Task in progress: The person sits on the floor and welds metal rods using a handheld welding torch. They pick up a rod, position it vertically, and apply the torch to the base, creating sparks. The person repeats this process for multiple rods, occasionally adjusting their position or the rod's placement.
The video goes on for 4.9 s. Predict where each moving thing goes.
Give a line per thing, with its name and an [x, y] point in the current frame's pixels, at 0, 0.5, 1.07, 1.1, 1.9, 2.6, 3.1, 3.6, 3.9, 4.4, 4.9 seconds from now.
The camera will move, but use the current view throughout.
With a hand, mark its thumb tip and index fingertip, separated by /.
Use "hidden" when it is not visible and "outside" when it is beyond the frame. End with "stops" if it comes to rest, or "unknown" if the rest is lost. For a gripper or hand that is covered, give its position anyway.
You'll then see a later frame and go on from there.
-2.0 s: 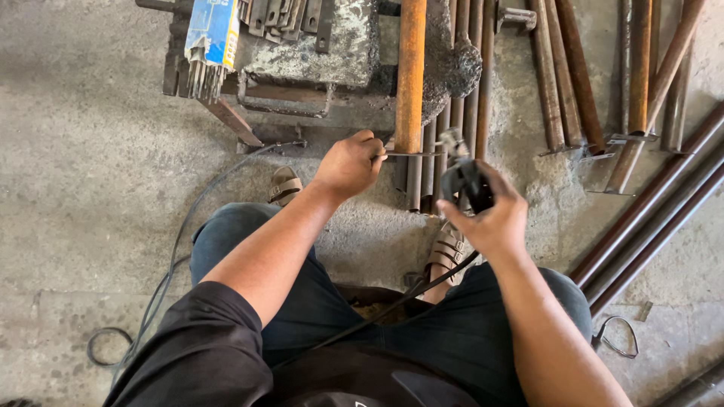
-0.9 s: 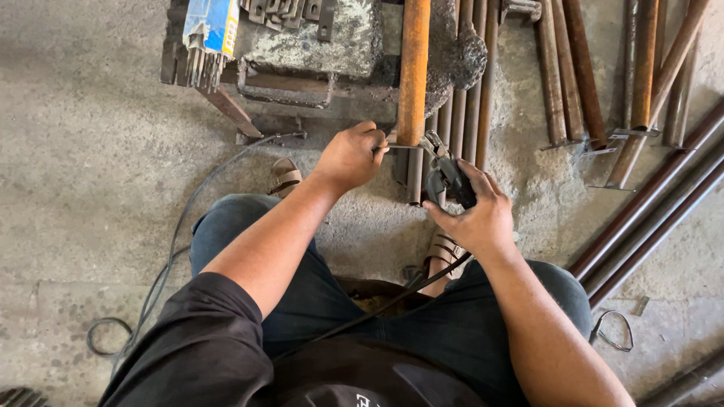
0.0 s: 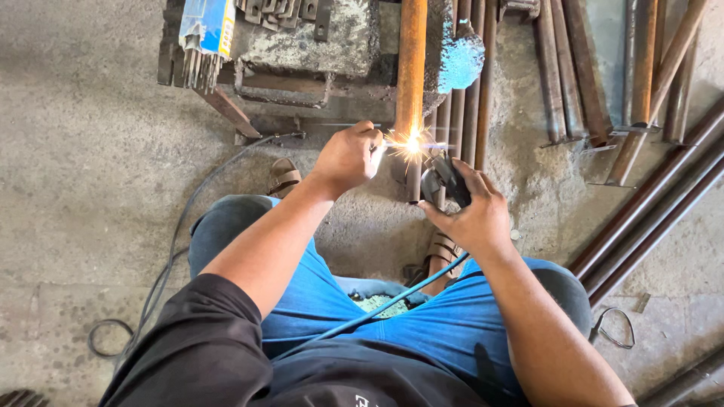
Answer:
black welding electrode holder: [449, 176] [448, 177] [450, 185] [458, 176] [498, 166] [450, 158] [448, 169] [449, 170] [450, 170] [452, 172] [485, 157]
flat metal plate with holes: [409, 146] [405, 146] [407, 147] [407, 147] [409, 148] [400, 150] [393, 153] [395, 154] [396, 153] [395, 151] [414, 151]
left hand: [380, 146]/[377, 149] [382, 151]/[378, 148] [384, 151]/[380, 145] [384, 151]/[381, 142] [385, 158]/[379, 144] [389, 158]/[360, 155] [388, 163]/[362, 149] [387, 160]/[364, 150] [384, 159]/[362, 152] [390, 155]/[369, 138] [386, 146]/[358, 144]
right hand: [426, 204]/[456, 160] [424, 204]/[456, 160] [428, 198]/[455, 157] [429, 196]/[455, 156] [520, 155]/[489, 157] [437, 197]/[466, 150] [434, 207]/[458, 160] [435, 207]/[459, 159] [436, 208]/[460, 160] [437, 207]/[462, 160] [464, 192]/[500, 150]

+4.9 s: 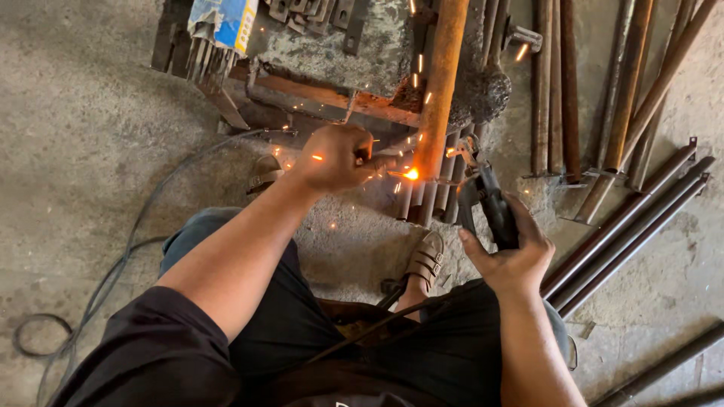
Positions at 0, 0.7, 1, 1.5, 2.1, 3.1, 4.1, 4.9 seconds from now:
black welding electrode holder: [490, 198] [471, 216] [471, 213] [469, 213] [465, 213] [445, 214] stops
left hand: [388, 167]/[358, 159] [378, 140]/[349, 147] [379, 141]/[350, 147] [378, 140]/[350, 146] [379, 139]/[351, 147] [385, 140]/[350, 151] [389, 139]/[358, 148] [388, 139]/[362, 147]
right hand: [464, 229]/[505, 193] [451, 243]/[482, 207] [450, 243]/[480, 207] [445, 244]/[477, 208] [444, 242]/[475, 207] [426, 252]/[456, 198] stops

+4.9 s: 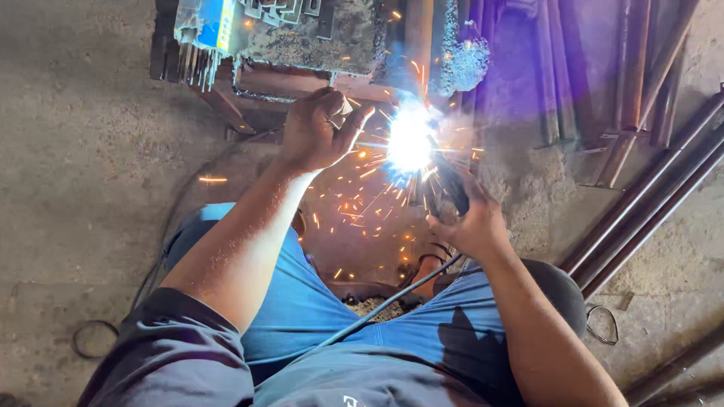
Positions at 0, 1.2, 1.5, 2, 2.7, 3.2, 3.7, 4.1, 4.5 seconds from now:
black welding electrode holder: [448, 185] [450, 185] [453, 186] [499, 148] [553, 185] [586, 211] [617, 260] [628, 276] [620, 272]
orange rusty pipe: [419, 61] [419, 61] [419, 61] [419, 61] [404, 52] [390, 38] [496, 40] outside [651, 40]
flat metal plate with holes: [407, 148] [407, 148] [407, 148] [407, 148] [375, 208] [349, 241] [382, 225] [613, 159] [582, 116]
gray-brown steel pipe: hidden hidden hidden hidden [443, 55] [443, 55] [443, 55] [443, 55] [438, 36]
left hand: [369, 110]/[347, 122] [367, 108]/[339, 125] [366, 105]/[337, 119] [412, 58]/[388, 20] [406, 112]/[384, 106] [392, 143]/[372, 141] [470, 155]/[450, 144] [644, 111]/[608, 90] [409, 213]/[389, 208]
right hand: [431, 219]/[451, 161] [431, 217]/[457, 161] [433, 199]/[450, 158] [484, 172]/[507, 135] [553, 188]/[552, 174] [595, 212]/[582, 210] [634, 259]/[623, 253] [633, 278]/[624, 273] [629, 270]/[619, 266]

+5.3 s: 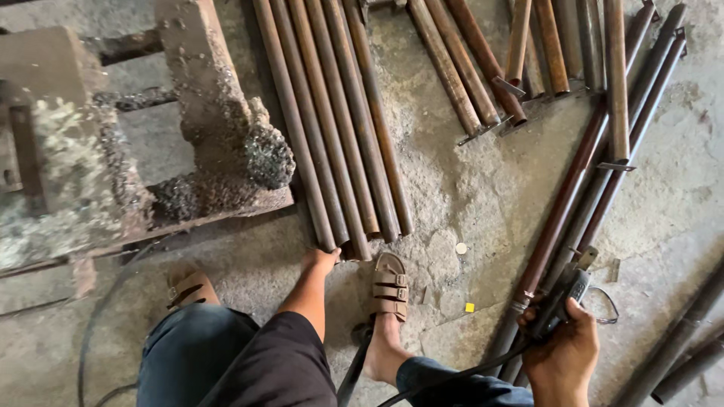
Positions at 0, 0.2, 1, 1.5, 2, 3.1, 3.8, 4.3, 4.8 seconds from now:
black welding electrode holder: [562, 296] [548, 285] [551, 289] [544, 290] [501, 235] [512, 272] [494, 256] [493, 257] [486, 256]
gray-brown steel pipe: [293, 119] [288, 114] [295, 62] [271, 36] [292, 132] [210, 81] outside [92, 70] [123, 204]
left hand: [343, 244]/[318, 240] [341, 243]/[320, 242] [359, 218]/[363, 218] [384, 126]/[380, 132] [359, 252]/[308, 204] [361, 259]/[295, 224] [296, 262]/[211, 218] [279, 232]/[249, 207] [282, 250]/[284, 228]
right hand: [575, 304]/[551, 297] [561, 292]/[535, 284] [553, 287]/[546, 280] [538, 288]/[533, 280] [494, 237]/[492, 224] [498, 279]/[503, 265] [484, 264]/[487, 250] [481, 263]/[484, 256] [473, 266]/[478, 246]

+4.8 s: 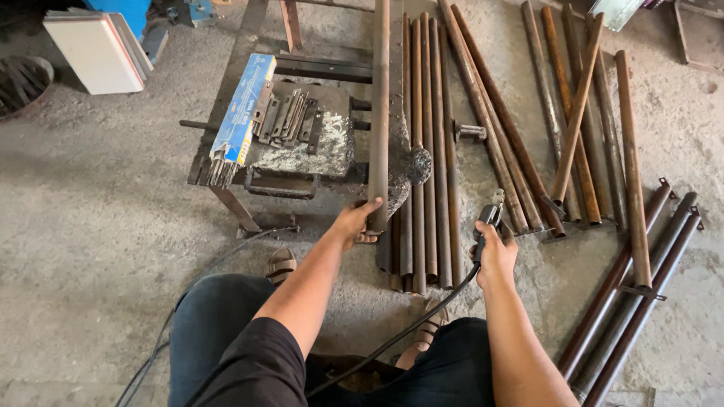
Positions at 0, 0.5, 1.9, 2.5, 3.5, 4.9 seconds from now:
black welding electrode holder: [488, 224] [476, 214] [494, 234] [491, 232] [475, 221] [416, 236]
gray-brown steel pipe: [380, 113] [367, 163] stops
flat metal plate with holes: hidden hidden [270, 108] [267, 111] [326, 196] [380, 228]
left hand: [380, 200]/[375, 207] [365, 192]/[354, 201] [275, 132]/[268, 130] [284, 145]/[280, 143] [314, 213]/[313, 212] [358, 230]/[356, 231]
right hand: [480, 224]/[484, 222] [467, 218]/[474, 211] [488, 234]/[495, 227] [484, 233]/[493, 225] [471, 219]/[475, 213] [406, 267]/[424, 230]

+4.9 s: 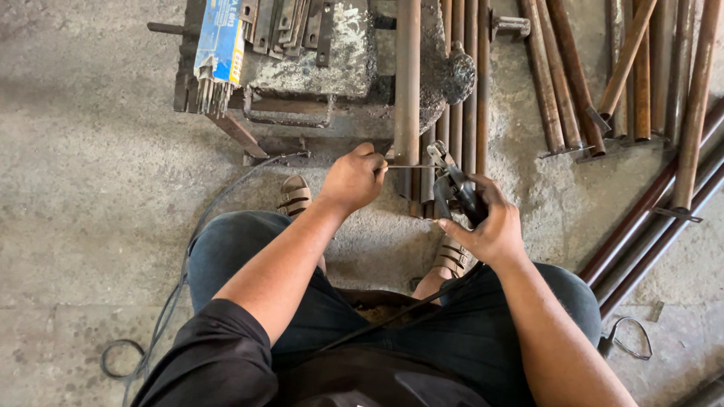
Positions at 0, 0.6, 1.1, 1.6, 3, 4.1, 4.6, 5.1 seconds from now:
black welding electrode holder: [458, 184] [469, 203] [488, 193] [457, 197] [438, 198] [442, 199] [467, 182] [473, 182]
right hand: [443, 221]/[469, 177] [450, 235]/[484, 198] [474, 216]/[493, 197] [440, 228]/[467, 198] [425, 231]/[455, 194] [426, 229]/[454, 193] [453, 209]/[476, 183] [462, 210]/[483, 183]

